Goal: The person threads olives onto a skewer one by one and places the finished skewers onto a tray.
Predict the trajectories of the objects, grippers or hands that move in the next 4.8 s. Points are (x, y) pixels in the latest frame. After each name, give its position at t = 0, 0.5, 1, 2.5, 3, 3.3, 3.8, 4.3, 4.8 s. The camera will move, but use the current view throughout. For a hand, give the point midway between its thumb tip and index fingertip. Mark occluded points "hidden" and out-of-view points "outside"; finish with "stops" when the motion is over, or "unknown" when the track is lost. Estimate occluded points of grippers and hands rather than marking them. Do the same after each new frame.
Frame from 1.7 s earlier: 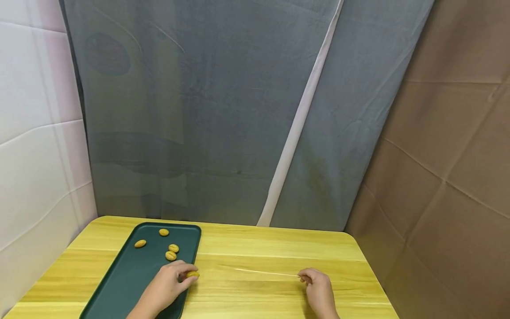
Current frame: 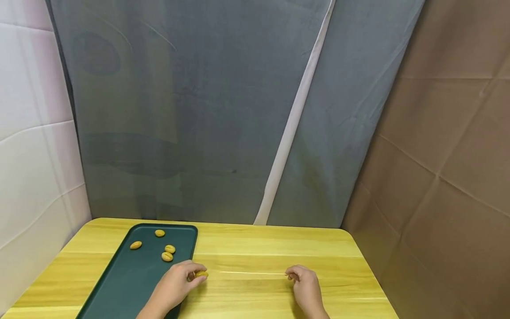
thin bamboo skewer: (255, 274) (253, 272) (252, 273) (247, 277) (249, 276) (249, 278) (246, 279) (244, 280) (242, 282)
yellow olive: (201, 275) (204, 273) (210, 274) (212, 278) (215, 278) (216, 279) stops
left hand: (197, 274) (200, 273) (205, 274) (211, 276) (212, 276) (213, 277) (212, 278) stops
right hand: (277, 273) (275, 271) (274, 273) (273, 278) (276, 277) (278, 280) (274, 281) stops

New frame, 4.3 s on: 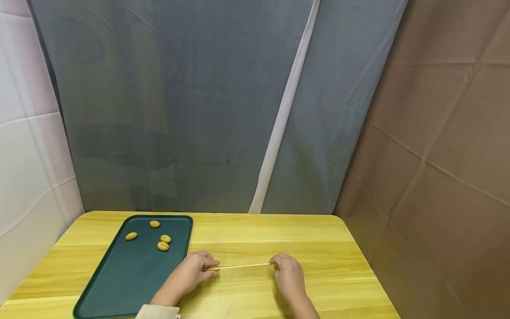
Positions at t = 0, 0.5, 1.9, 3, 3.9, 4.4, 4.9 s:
thin bamboo skewer: (239, 266) (238, 267) (234, 267) (231, 269) (229, 269) stops
yellow olive: (211, 269) (212, 269) (214, 269) (217, 269) (220, 270) stops
right hand: (267, 265) (265, 265) (261, 265) (258, 267) (256, 267) stops

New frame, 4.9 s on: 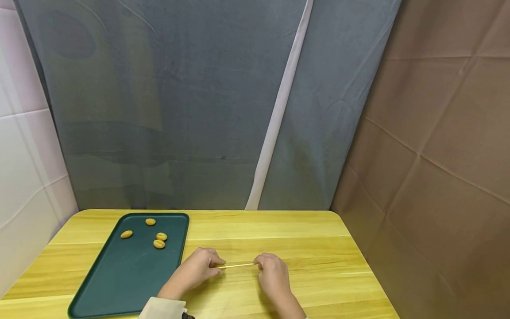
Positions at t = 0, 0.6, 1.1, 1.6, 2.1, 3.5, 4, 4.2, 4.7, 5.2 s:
thin bamboo skewer: (223, 267) (222, 267) (221, 267) (220, 269) (216, 269) (212, 271) (210, 272) (208, 273) (207, 274) (216, 270)
yellow olive: (218, 268) (220, 267) (221, 267) (222, 268) (224, 268) (227, 271) (228, 271) (228, 271) (229, 272) (234, 270)
left hand: (214, 267) (215, 266) (216, 268) (217, 268) (218, 269) (221, 270) (222, 271) (223, 271) (223, 273) (211, 265)
right hand: (250, 264) (249, 265) (248, 265) (248, 266) (246, 267) (242, 270) stops

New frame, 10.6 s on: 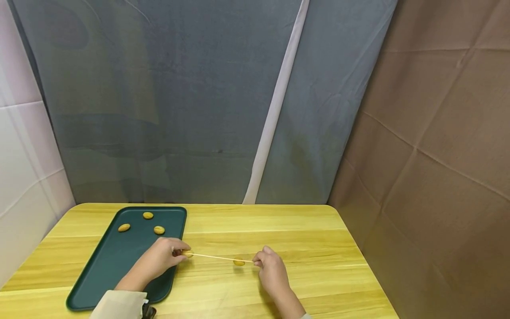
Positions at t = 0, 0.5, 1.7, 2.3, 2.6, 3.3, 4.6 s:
thin bamboo skewer: (224, 259) (223, 261) (222, 262) (220, 262) (219, 262) (218, 265) (214, 267)
yellow olive: (239, 262) (237, 264) (237, 266) (236, 266) (234, 267) (233, 268) (230, 270)
yellow olive: (186, 253) (187, 256) (192, 258) (196, 259) (198, 260) (204, 264) (217, 268)
left hand: (181, 254) (181, 258) (188, 259) (191, 260) (192, 261) (198, 264) (208, 270)

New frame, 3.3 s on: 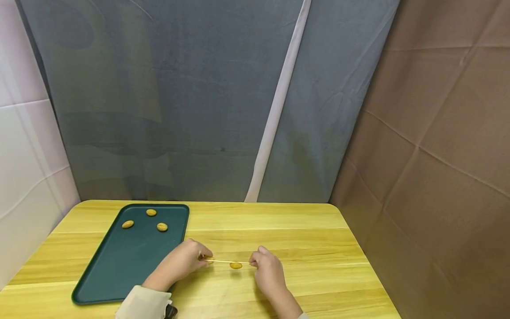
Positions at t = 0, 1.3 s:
yellow olive: (206, 261) (219, 264)
left hand: (201, 260) (210, 266)

